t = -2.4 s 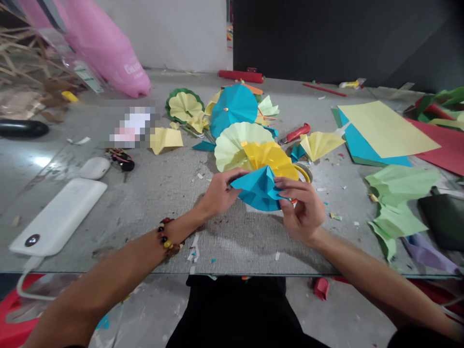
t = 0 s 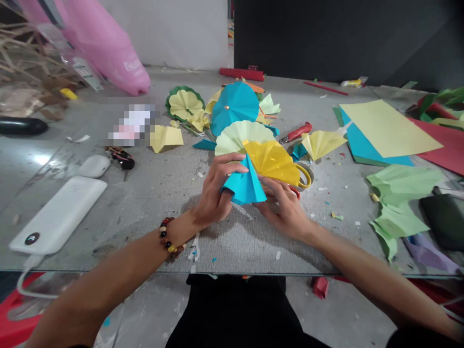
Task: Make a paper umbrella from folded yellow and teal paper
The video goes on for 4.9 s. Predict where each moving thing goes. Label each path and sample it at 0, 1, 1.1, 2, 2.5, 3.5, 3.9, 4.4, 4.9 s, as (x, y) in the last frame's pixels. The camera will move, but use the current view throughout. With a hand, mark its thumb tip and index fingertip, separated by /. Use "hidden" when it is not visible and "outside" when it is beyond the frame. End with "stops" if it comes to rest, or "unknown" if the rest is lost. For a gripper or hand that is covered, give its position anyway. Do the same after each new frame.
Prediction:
teal pleated paper circle: (246, 184) (250, 188) (250, 188) (257, 187) (265, 186) (259, 185) (257, 191) (254, 183) (254, 187)
left hand: (234, 185)/(247, 172) (237, 188)/(250, 173) (236, 187)/(249, 173) (253, 189)/(250, 190) (251, 190)/(244, 195) (240, 173)/(236, 168) (248, 185)/(261, 177) (240, 179)/(249, 168) (243, 182)/(247, 176)
right hand: (258, 202)/(257, 177) (262, 203)/(257, 184) (261, 203)/(257, 185) (255, 207)/(263, 184) (278, 199)/(276, 191) (277, 192)/(271, 183) (269, 201)/(261, 195) (272, 196)/(269, 190) (271, 198)/(267, 190)

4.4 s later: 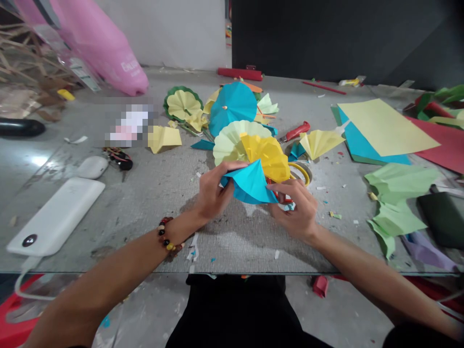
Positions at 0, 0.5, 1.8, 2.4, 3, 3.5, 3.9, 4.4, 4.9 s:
teal pleated paper circle: (252, 183) (252, 186) (262, 194) (264, 191) (259, 180) (255, 186) (260, 185) (261, 191) (264, 183)
left hand: (238, 179)/(247, 168) (241, 182)/(245, 176) (248, 179)/(254, 173) (247, 178)/(240, 152) (242, 181)/(251, 169) (239, 179)/(245, 177) (246, 185)/(254, 190) (255, 198)/(253, 196) (242, 178)/(248, 169)
right hand: (270, 195)/(267, 190) (269, 198)/(265, 190) (280, 187)/(269, 180) (289, 191)/(277, 183) (279, 193)/(272, 181) (282, 189)/(271, 181) (282, 190)/(277, 174) (280, 192)/(280, 190) (283, 187)/(281, 186)

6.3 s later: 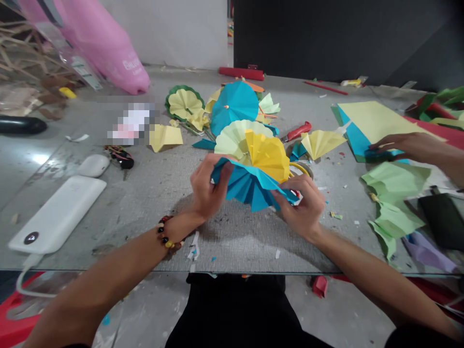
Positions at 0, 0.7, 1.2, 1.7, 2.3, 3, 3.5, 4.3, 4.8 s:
teal pleated paper circle: (254, 185) (249, 174) (254, 180) (249, 183) (247, 188) stops
yellow pleated paper circle with slits: (268, 155) (268, 155) (268, 155) (268, 155) (268, 155) (268, 155) (260, 143) (295, 155) (254, 170)
left hand: (230, 164)/(233, 163) (213, 153)/(215, 165) (237, 158)/(232, 167) (250, 182)/(258, 180) (256, 199)/(259, 180) (257, 205)/(260, 176) (258, 209)/(265, 183) (256, 189)/(260, 177) (222, 155)/(241, 143)
right hand: (274, 190)/(278, 191) (274, 185)/(277, 188) (274, 179)/(283, 156) (270, 187)/(261, 180) (259, 197)/(249, 178) (274, 179)/(280, 155) (279, 171)/(278, 158) (273, 188)/(274, 188) (264, 207)/(256, 211)

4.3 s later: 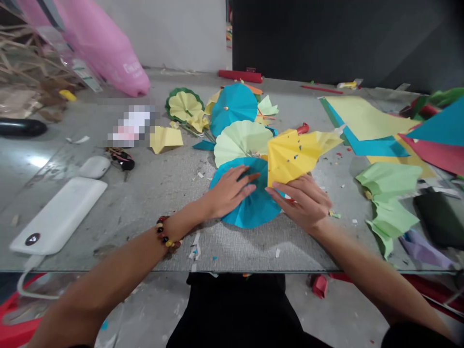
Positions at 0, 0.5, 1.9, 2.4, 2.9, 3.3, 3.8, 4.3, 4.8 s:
yellow pleated paper circle with slits: (294, 156) (253, 170) (254, 184) (262, 186) (254, 181) (255, 184) (258, 167) (249, 150) (255, 165)
left hand: (256, 189)/(260, 177) (223, 156)/(241, 144) (238, 168)/(237, 156) (260, 222)/(260, 206) (243, 184)/(249, 185) (246, 196)/(253, 194) (238, 200)/(260, 181) (232, 161)/(235, 159) (243, 165)/(248, 165)
right hand: (272, 188)/(274, 188) (263, 207)/(256, 211) (272, 193)/(263, 200) (268, 195)/(259, 196) (268, 198)/(258, 200) (271, 199)/(264, 205) (281, 182)/(271, 178) (268, 190)/(305, 154) (279, 189)/(302, 149)

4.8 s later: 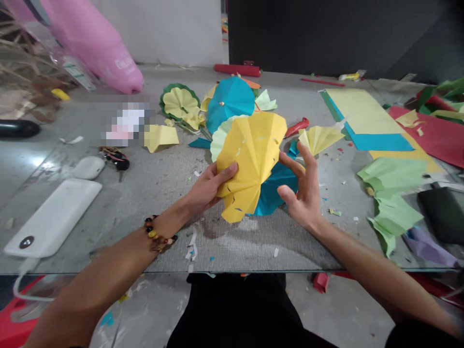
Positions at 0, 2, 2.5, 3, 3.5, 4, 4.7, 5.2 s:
teal pleated paper circle: (274, 189) (274, 189) (274, 189) (274, 189) (267, 189) (260, 173) (260, 166) (259, 166)
yellow pleated paper circle with slits: (250, 162) (260, 173) (255, 172) (257, 165) (311, 143) (307, 136) (311, 134) (307, 133)
right hand: (276, 187)/(300, 144) (306, 179)/(303, 180) (277, 197)/(296, 165) (283, 181)/(298, 162) (321, 168)/(339, 145) (286, 170)/(328, 137) (289, 171)/(336, 137) (285, 174)/(326, 140)

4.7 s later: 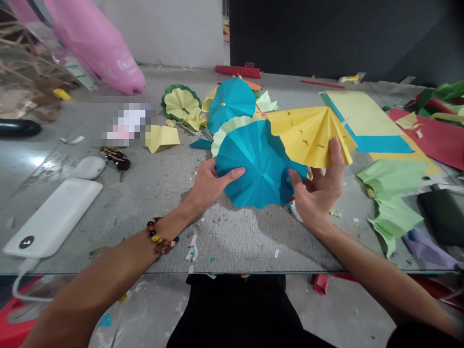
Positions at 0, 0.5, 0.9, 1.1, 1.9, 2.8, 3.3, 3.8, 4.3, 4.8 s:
teal pleated paper circle: (261, 167) (260, 168) (258, 166) (257, 165) (254, 164) (240, 172) stops
yellow pleated paper circle with slits: (312, 135) (308, 135) (308, 135) (311, 135) (307, 137) (280, 162) (278, 178) (273, 205) (259, 187) (266, 173)
left hand: (243, 168)/(237, 156) (239, 167)/(230, 177) (229, 154)/(229, 149) (226, 152)/(228, 147) (222, 148)/(236, 151) (236, 168)/(221, 136) (245, 171)/(247, 146) (257, 196)/(269, 170) (241, 168)/(251, 170) (248, 178)/(246, 154)
right hand: (290, 172)/(337, 139) (286, 175)/(327, 142) (291, 171)/(327, 139) (292, 169)/(330, 138) (288, 173)/(326, 139) (287, 183)/(297, 160) (287, 185)/(291, 186) (281, 194)/(282, 193) (284, 182)/(283, 179) (291, 173)/(291, 167)

